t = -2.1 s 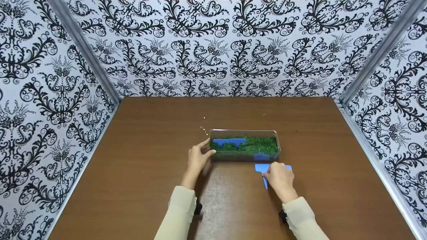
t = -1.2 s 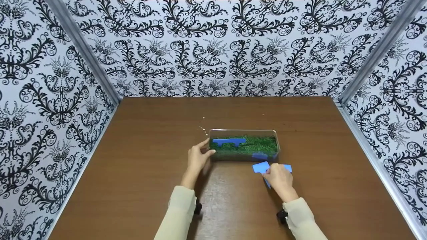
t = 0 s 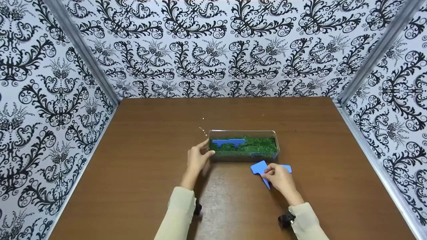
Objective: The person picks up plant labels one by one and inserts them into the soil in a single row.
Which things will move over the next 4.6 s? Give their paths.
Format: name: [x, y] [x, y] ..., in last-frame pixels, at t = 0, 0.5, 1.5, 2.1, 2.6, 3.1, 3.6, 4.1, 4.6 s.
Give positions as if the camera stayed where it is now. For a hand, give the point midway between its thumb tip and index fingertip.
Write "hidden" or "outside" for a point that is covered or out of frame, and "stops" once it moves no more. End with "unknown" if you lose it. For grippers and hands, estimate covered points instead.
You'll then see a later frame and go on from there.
blue T-shaped plant label: [260, 170] [260, 167] [262, 159] [262, 152] [261, 148] [260, 144] [259, 141] [258, 138] [256, 137]
right hand: [265, 176] [265, 173] [266, 165] [267, 159] [265, 154] [266, 151] [266, 148] [261, 145] [258, 141]

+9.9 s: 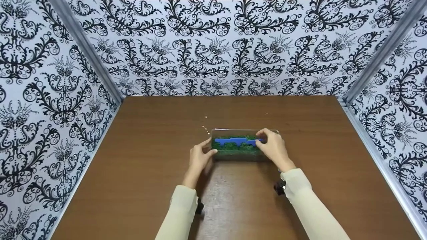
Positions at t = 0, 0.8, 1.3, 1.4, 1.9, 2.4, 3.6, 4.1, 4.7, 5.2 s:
right hand: [257, 140] [255, 141] [246, 140] [245, 141] [248, 141] [252, 141] [257, 138] [262, 140] [270, 142] [275, 144]

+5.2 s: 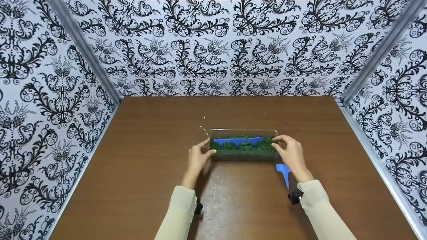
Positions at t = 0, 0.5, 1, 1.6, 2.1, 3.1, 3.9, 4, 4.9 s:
right hand: [273, 144] [277, 147] [281, 148] [283, 153] [284, 157] [286, 170] [288, 177] stops

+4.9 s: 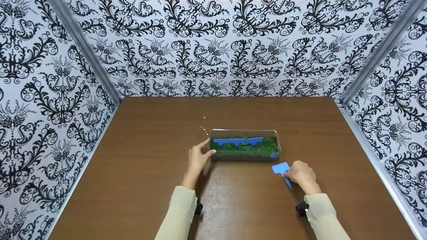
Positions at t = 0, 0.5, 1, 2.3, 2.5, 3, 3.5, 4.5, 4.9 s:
blue T-shaped plant label: [282, 171] [282, 170] [282, 170] [286, 159] [287, 158] [287, 151] [288, 144] [281, 137] [279, 137]
right hand: [288, 179] [288, 179] [286, 175] [291, 166] [291, 164] [291, 156] [292, 150] [284, 141] [282, 140]

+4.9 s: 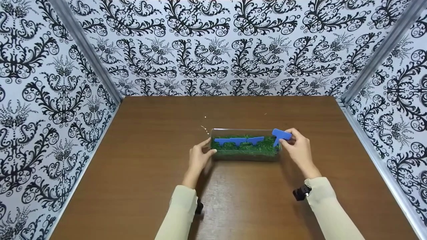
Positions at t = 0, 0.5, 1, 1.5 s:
blue T-shaped plant label: [280, 136] [276, 136] [272, 138] [270, 139]
right hand: [283, 139] [278, 139] [274, 140] [273, 142]

